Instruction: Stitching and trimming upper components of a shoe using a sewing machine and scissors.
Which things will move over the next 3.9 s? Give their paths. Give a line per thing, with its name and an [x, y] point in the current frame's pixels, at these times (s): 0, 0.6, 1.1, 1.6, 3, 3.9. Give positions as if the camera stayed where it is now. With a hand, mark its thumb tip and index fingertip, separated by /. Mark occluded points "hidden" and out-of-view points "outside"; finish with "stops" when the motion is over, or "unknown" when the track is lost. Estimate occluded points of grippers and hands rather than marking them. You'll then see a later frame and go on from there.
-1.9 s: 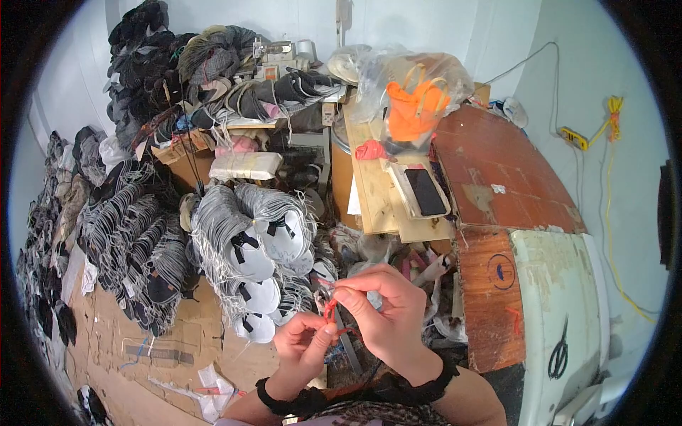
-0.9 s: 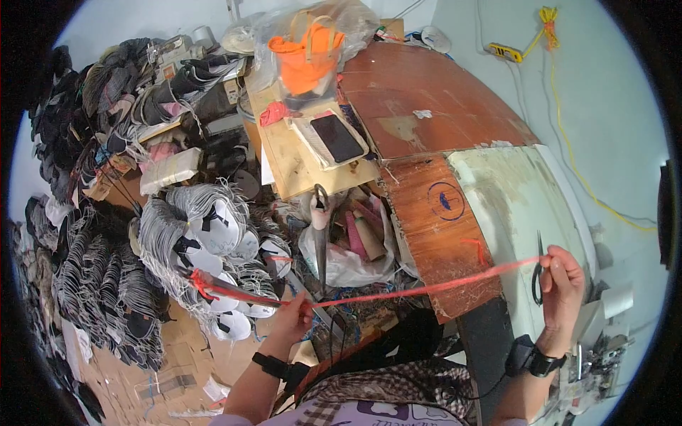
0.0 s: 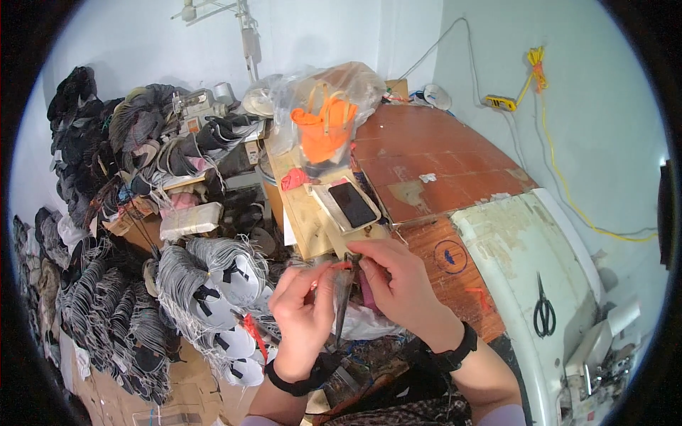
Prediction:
red plastic string: [341, 266] [346, 288] [339, 291] [343, 286] [341, 302] [338, 339]
left hand: [328, 273]/[327, 265] [340, 290]/[356, 299] [334, 313]/[332, 311] [327, 285]/[324, 288] [338, 283]/[329, 288] [372, 376]/[361, 345]
right hand: [369, 261]/[359, 244] [367, 295]/[365, 291] [350, 290]/[339, 292] [351, 298]/[351, 293] [346, 329]/[344, 322] [380, 353]/[376, 351]

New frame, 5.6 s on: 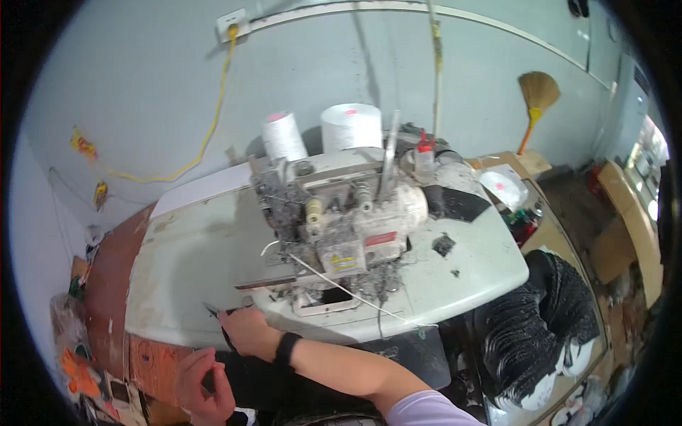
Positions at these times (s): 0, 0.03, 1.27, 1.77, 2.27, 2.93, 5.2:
black scissors: [222, 323] [226, 322] [465, 257] stops
left hand: [213, 370]/[207, 359] [213, 365]/[207, 353] [249, 225]/[249, 219] [227, 210]/[221, 200] [228, 209]/[222, 202] [228, 216]/[221, 206] [214, 213]/[210, 208]
right hand: [236, 335]/[225, 315] [245, 340]/[232, 318] [460, 280]/[472, 262] [517, 323]/[520, 310] unknown

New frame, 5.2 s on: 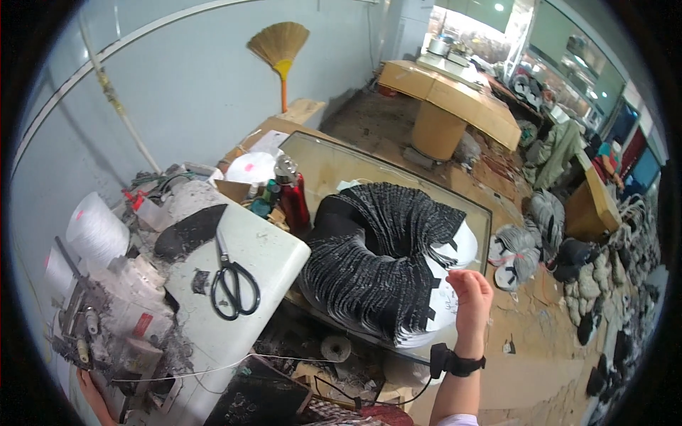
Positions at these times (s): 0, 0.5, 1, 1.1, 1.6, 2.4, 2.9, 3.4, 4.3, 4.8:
stack of black shoe uppers: [441, 228] [441, 228] [439, 215] [440, 214] [477, 201] [228, 414] outside [227, 404] hidden hidden
stack of black shoe uppers: hidden hidden hidden hidden [403, 220] [403, 220] [403, 220] [403, 220] [408, 208] [463, 215]
right hand: [469, 274]/[458, 273] [430, 251]/[449, 249] [423, 228]/[437, 227] [429, 226]/[440, 226] [472, 218]/[480, 210] outside/[242, 401] outside/[216, 415] outside [406, 205]/[411, 207] [491, 217]/[480, 207]

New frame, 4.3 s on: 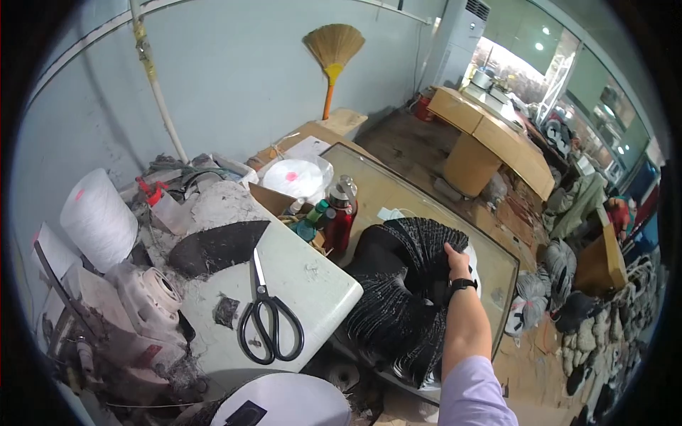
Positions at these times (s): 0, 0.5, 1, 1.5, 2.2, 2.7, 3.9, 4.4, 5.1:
stack of black shoe uppers: [445, 247] [512, 270] outside outside hidden hidden hidden hidden hidden
single black and white shoe upper: hidden hidden hidden hidden hidden hidden outside outside [98, 417]
right hand: [445, 244]/[448, 246] [536, 276]/[527, 264] outside unknown

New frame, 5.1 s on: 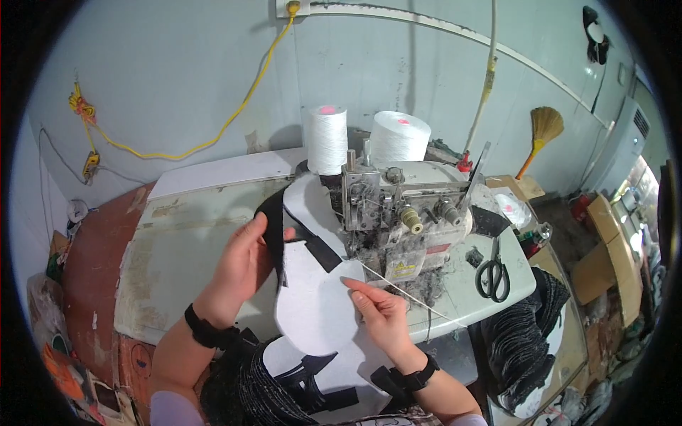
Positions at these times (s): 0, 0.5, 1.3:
single black and white shoe upper: [311, 266] [290, 271] [305, 233]
left hand: [253, 213]/[277, 231] [253, 292]/[256, 286] [291, 310]/[296, 298]
right hand: [355, 294]/[346, 281] [341, 301]/[329, 287] [340, 332]/[329, 317]

